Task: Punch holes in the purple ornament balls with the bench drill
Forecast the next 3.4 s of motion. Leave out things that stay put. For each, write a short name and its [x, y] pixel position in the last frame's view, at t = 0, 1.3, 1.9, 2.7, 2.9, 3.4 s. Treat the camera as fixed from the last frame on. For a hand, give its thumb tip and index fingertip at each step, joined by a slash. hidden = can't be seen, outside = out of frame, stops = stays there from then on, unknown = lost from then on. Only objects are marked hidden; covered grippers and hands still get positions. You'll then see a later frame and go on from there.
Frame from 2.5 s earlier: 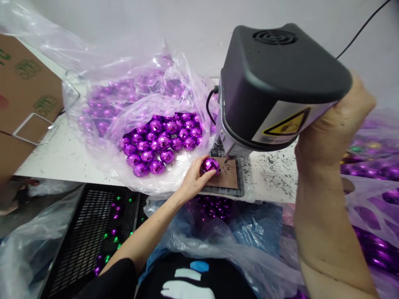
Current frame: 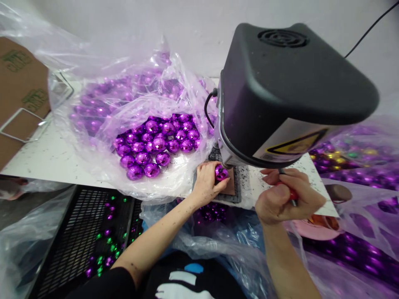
red-handled drill feed lever: [292, 194] [361, 123] [348, 108] [351, 107] [357, 121] [311, 189]
purple ornament ball: hidden [189, 145] [208, 174] [221, 173] stops
left hand: [225, 177]/[222, 166] [191, 150]/[191, 139] [213, 172]/[212, 168] [225, 178]/[221, 166] stops
right hand: [272, 180]/[272, 178] [358, 97]/[315, 119] [344, 80]/[311, 108] [328, 82]/[309, 111] [334, 99]/[312, 119] [288, 175]/[288, 169]

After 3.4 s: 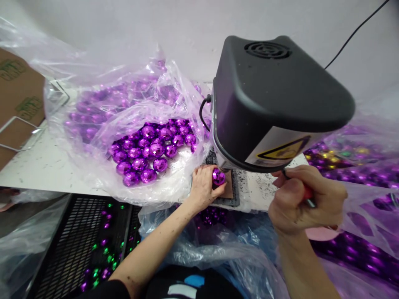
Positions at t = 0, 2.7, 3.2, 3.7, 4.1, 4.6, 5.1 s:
red-handled drill feed lever: [305, 192] hidden [338, 113] [337, 112] [336, 112] [332, 158] [301, 192]
purple ornament ball: hidden [173, 179] [208, 186] [218, 176] stops
left hand: [223, 182]/[219, 170] [167, 176]/[180, 165] [212, 195]/[208, 177] [225, 181]/[217, 167] stops

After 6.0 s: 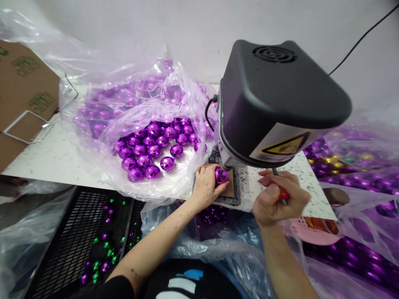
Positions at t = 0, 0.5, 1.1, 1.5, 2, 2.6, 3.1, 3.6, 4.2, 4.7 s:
red-handled drill feed lever: [282, 194] [342, 133] [336, 118] [331, 115] [337, 116] [338, 114] [337, 113] [320, 176] [293, 193] [287, 194]
purple ornament ball: [176, 150] [176, 150] [177, 151] [176, 145] [205, 182] [215, 174] [219, 174] stops
left hand: [226, 181]/[220, 169] [225, 183]/[219, 169] [185, 166]/[186, 160] [180, 151]/[177, 140] [200, 176]/[208, 176] [222, 180]/[218, 167] [225, 179]/[221, 169] stops
right hand: [261, 181]/[260, 178] [334, 118]/[305, 129] [323, 94]/[304, 118] [308, 94]/[301, 117] [328, 92]/[303, 117] [343, 92]/[304, 116] [334, 91]/[304, 115] [291, 162]/[296, 160] [276, 180]/[272, 176] [266, 182]/[265, 181]

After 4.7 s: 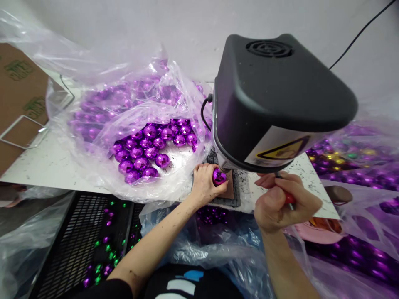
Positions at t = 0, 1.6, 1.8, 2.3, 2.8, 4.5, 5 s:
red-handled drill feed lever: [287, 197] hidden hidden [339, 105] [341, 106] [313, 176] [321, 156]
purple ornament ball: [162, 160] [166, 157] [194, 186] [214, 176] [219, 176] [219, 176] hidden
left hand: [224, 181]/[219, 171] [169, 159]/[170, 151] [198, 191]/[197, 174] [218, 183]/[215, 168] [223, 182]/[220, 168] [224, 182]/[220, 169] [217, 233]/[212, 195]
right hand: [265, 184]/[264, 183] [328, 90]/[304, 118] [344, 96]/[307, 120] [337, 93]/[306, 118] [337, 94]/[302, 118] [301, 167]/[290, 157] unknown

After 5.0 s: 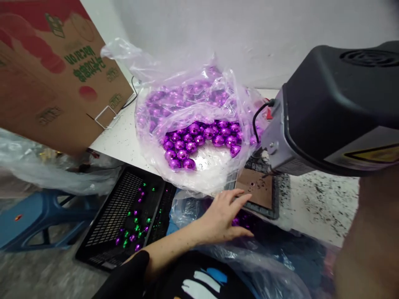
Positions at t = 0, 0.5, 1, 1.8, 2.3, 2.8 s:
purple ornament ball: [189, 164] [199, 158] [246, 177] [256, 176] [259, 180] [259, 180]
left hand: [251, 232]/[252, 195] [205, 164]/[201, 151] [250, 178]/[248, 169] [259, 184]/[256, 170] [266, 188]/[260, 173] [264, 187]/[260, 173]

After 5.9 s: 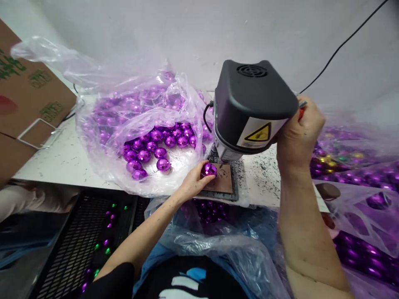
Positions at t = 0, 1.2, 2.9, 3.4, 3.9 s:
red-handled drill feed lever: [301, 111] [291, 164] hidden hidden hidden
purple ornament ball: [209, 171] [220, 171] [211, 200] hidden hidden
purple ornament ball: [163, 164] [163, 164] [163, 164] [156, 172] [193, 174]
left hand: [215, 175]/[211, 162] [223, 179]/[220, 167] [222, 212]/[218, 186] [163, 172]/[157, 164] [188, 170]/[196, 164]
right hand: [295, 94]/[281, 116] [276, 155]/[277, 153] unknown

